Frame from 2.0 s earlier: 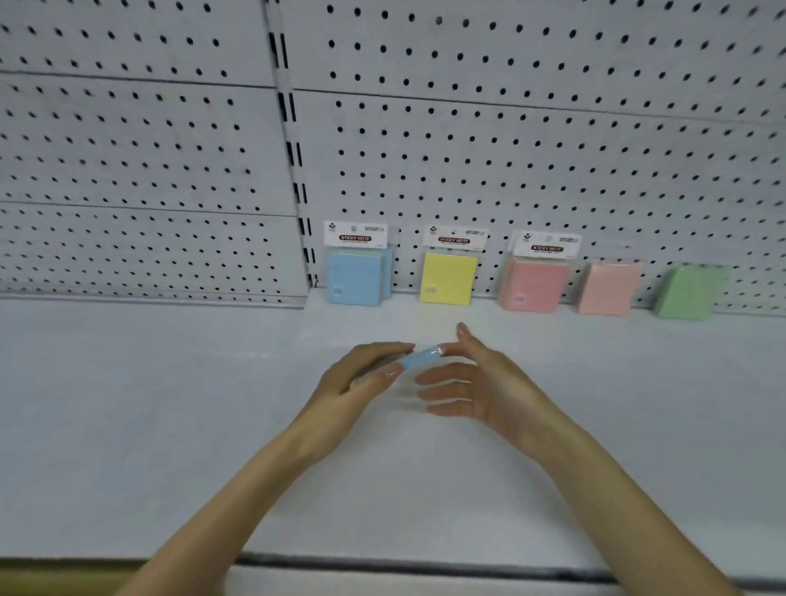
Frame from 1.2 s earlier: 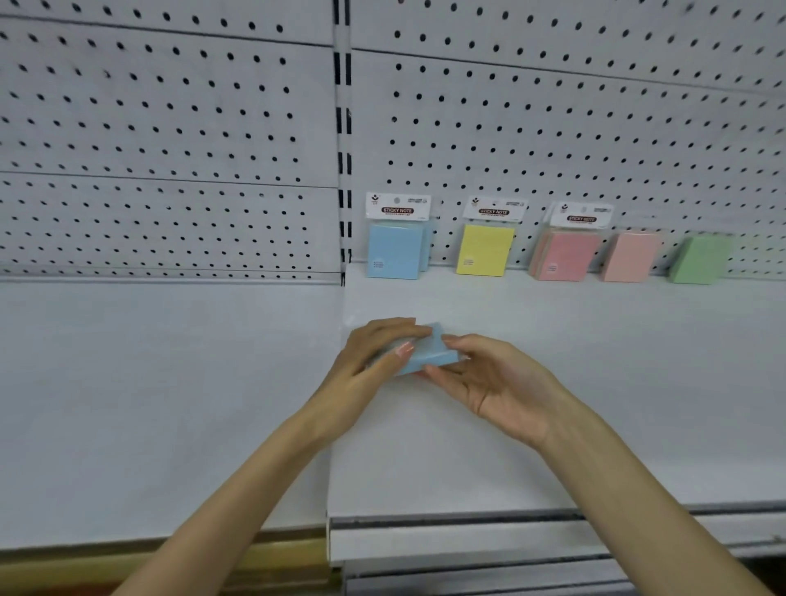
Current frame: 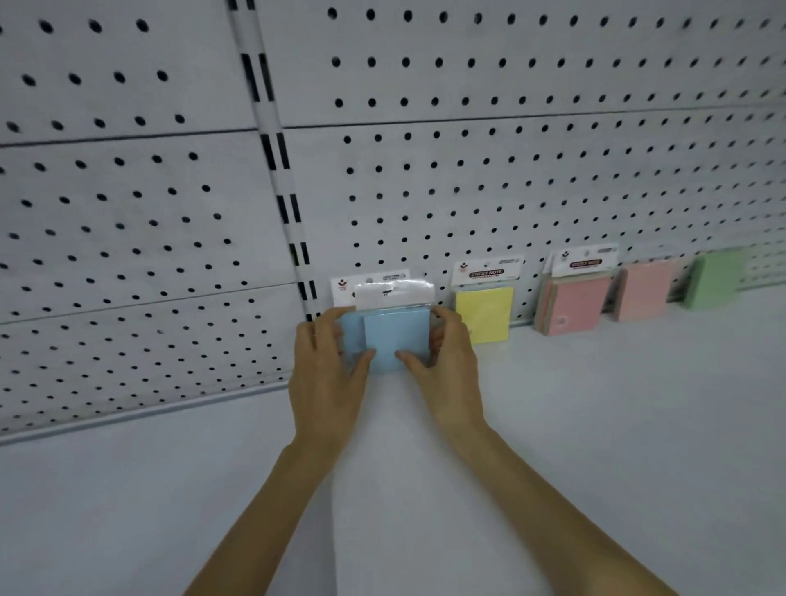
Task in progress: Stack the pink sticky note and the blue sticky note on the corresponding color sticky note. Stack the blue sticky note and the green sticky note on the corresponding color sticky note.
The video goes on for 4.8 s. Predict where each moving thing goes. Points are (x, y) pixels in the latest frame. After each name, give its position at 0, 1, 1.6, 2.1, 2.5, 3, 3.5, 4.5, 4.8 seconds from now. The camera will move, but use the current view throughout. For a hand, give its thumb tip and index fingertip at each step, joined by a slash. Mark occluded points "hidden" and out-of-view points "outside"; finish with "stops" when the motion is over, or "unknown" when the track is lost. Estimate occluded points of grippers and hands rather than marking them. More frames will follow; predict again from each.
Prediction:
blue sticky note pack with clear top: (397, 337) (415, 337) stops
left hand: (373, 349)/(344, 309) outside outside outside outside outside outside outside outside
right hand: (400, 351)/(428, 306) outside outside outside outside outside outside outside outside

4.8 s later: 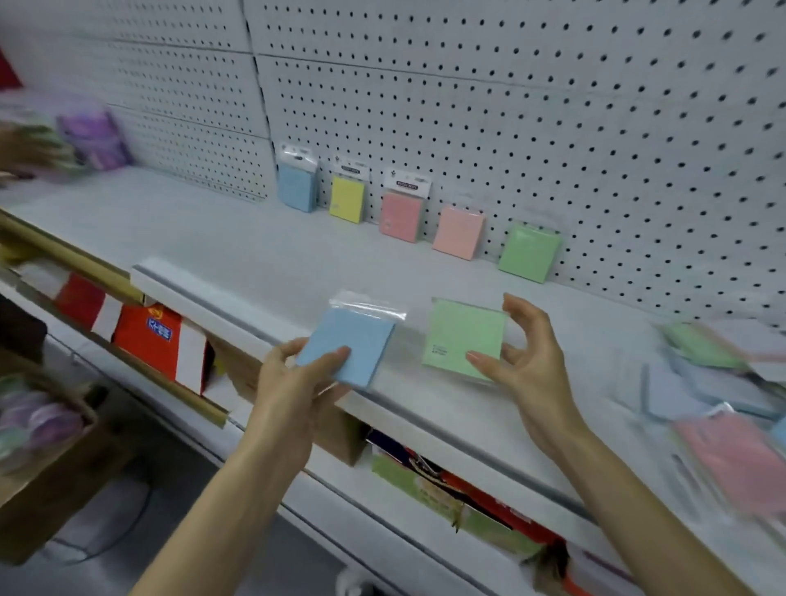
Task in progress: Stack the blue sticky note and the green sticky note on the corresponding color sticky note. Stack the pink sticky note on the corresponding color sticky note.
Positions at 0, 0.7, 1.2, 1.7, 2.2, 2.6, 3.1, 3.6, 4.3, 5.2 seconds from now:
blue sticky note pack with clear top: (349, 345) (428, 270) (424, 266) (423, 266) (371, 252) (271, 210) (283, 187) stops
green sticky note pack: (464, 338) (513, 281) (538, 258) stops
left hand: (347, 349)/(323, 338) (420, 273)/(414, 232) (414, 272)/(408, 232) (414, 273)/(407, 230) (353, 253)/(359, 214) (262, 212)/(257, 192) (277, 192)/(265, 171) (265, 178)/(261, 158) (345, 255)/(396, 227) (767, 444)/(779, 396)
right hand: (468, 357)/(501, 298) (512, 298)/(541, 269) (542, 274)/(586, 229) (542, 269)/(594, 245) (384, 260)/(388, 247) (277, 228)/(281, 211) (290, 200)/(297, 191) (289, 197)/(300, 191) (454, 337)/(511, 305) outside

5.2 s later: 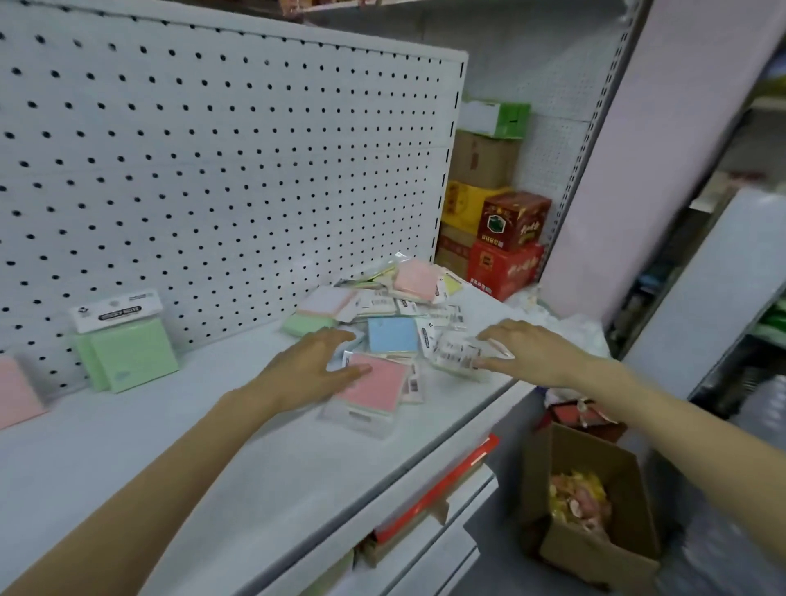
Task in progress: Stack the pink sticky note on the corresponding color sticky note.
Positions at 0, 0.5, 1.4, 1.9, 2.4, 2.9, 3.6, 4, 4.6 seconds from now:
pink sticky note pack: (375, 383) (375, 384) (367, 377) (393, 473) outside hidden hidden outside outside
pale pink sticky note pack: (493, 361) (507, 336) (527, 332) (476, 387) outside hidden outside outside outside
left hand: (371, 367)/(356, 331) (390, 373)/(360, 349) (388, 378)/(342, 358) (389, 462)/(381, 442) outside unknown
right hand: (474, 360)/(476, 336) (498, 347)/(502, 323) (516, 342)/(523, 323) (469, 372)/(453, 376) (342, 530)/(353, 552) outside outside outside (15, 412)/(39, 357)

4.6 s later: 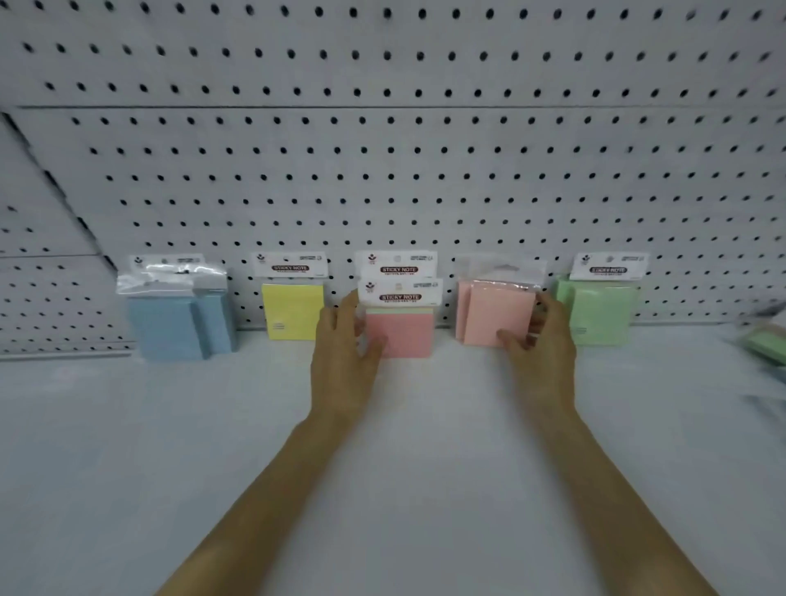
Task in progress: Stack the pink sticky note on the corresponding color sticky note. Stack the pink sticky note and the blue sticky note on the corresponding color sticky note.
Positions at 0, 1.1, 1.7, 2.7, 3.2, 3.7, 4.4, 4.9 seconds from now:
left hand: (381, 337)/(363, 298) (381, 381)/(359, 308) outside/(574, 473) outside outside outside outside/(576, 573) outside
right hand: (503, 331)/(532, 290) (527, 369)/(554, 305) outside outside outside outside outside outside

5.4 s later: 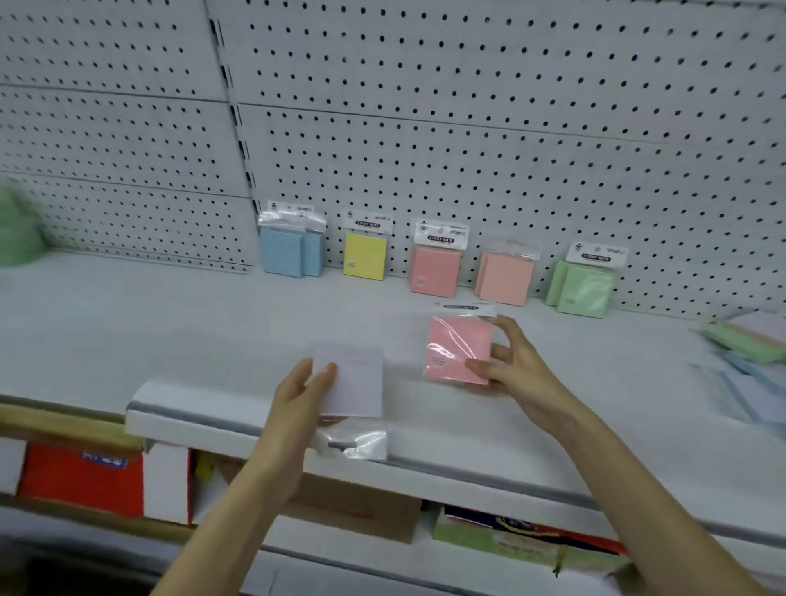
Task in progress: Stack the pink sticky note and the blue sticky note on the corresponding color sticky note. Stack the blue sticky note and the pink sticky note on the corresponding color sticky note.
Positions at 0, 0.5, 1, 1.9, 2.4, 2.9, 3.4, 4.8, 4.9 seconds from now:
pale pink sticky note pack: (348, 382) (348, 319) (342, 304) (422, 310) (462, 315) (519, 284) (513, 282) stops
pink sticky note pack: (458, 348) (429, 278) (427, 270) stops
left hand: (330, 363)/(342, 357) (333, 301)/(330, 307) (331, 286)/(323, 285) (413, 311)/(412, 291) (442, 311)/(439, 297) (441, 297)/(435, 283) (447, 301)/(436, 288) outside outside
right hand: (468, 365)/(476, 322) (436, 293)/(456, 250) (432, 283)/(459, 251) (434, 322)/(444, 311) (470, 328)/(477, 316) (527, 291)/(539, 276) (519, 287)/(542, 268) outside outside

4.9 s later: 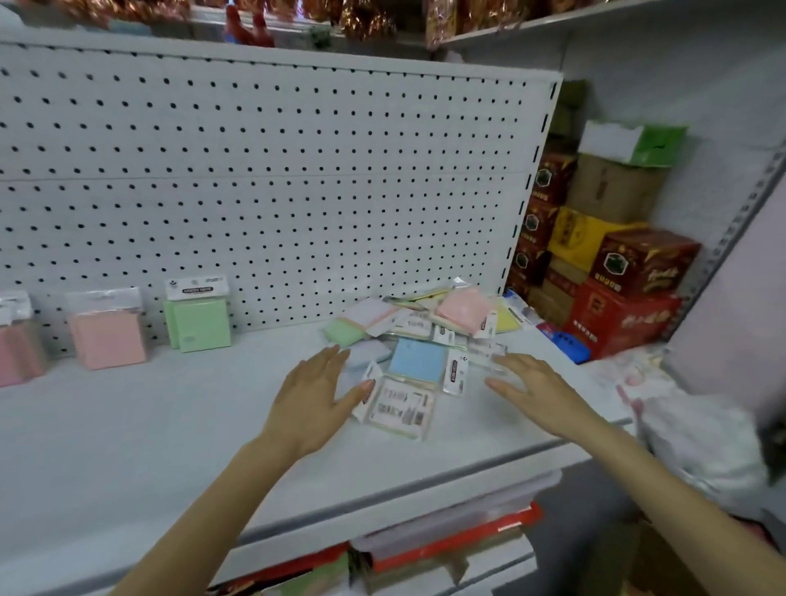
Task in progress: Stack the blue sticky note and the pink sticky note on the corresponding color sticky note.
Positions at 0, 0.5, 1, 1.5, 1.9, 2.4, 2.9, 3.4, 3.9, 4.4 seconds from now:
blue sticky note pack with white label: (419, 360) (419, 360) (420, 363) (418, 348) (281, 403) outside outside outside outside outside
pale pink sticky note pack: (464, 308) (464, 308) (468, 312) (492, 320) (401, 357) (122, 452) (63, 412) (66, 347) (58, 343) outside
left hand: (370, 380)/(346, 343) (418, 352)/(394, 363) (426, 358)/(389, 344) (411, 341)/(394, 329) (271, 405)/(259, 378) outside outside outside outside outside
right hand: (488, 381)/(491, 356) (477, 314)/(486, 300) (460, 326)/(478, 299) (494, 316)/(502, 304) (408, 360)/(418, 316) (159, 443)/(173, 386) (97, 407)/(118, 372) (107, 358)/(118, 328) (98, 353)/(117, 324) outside

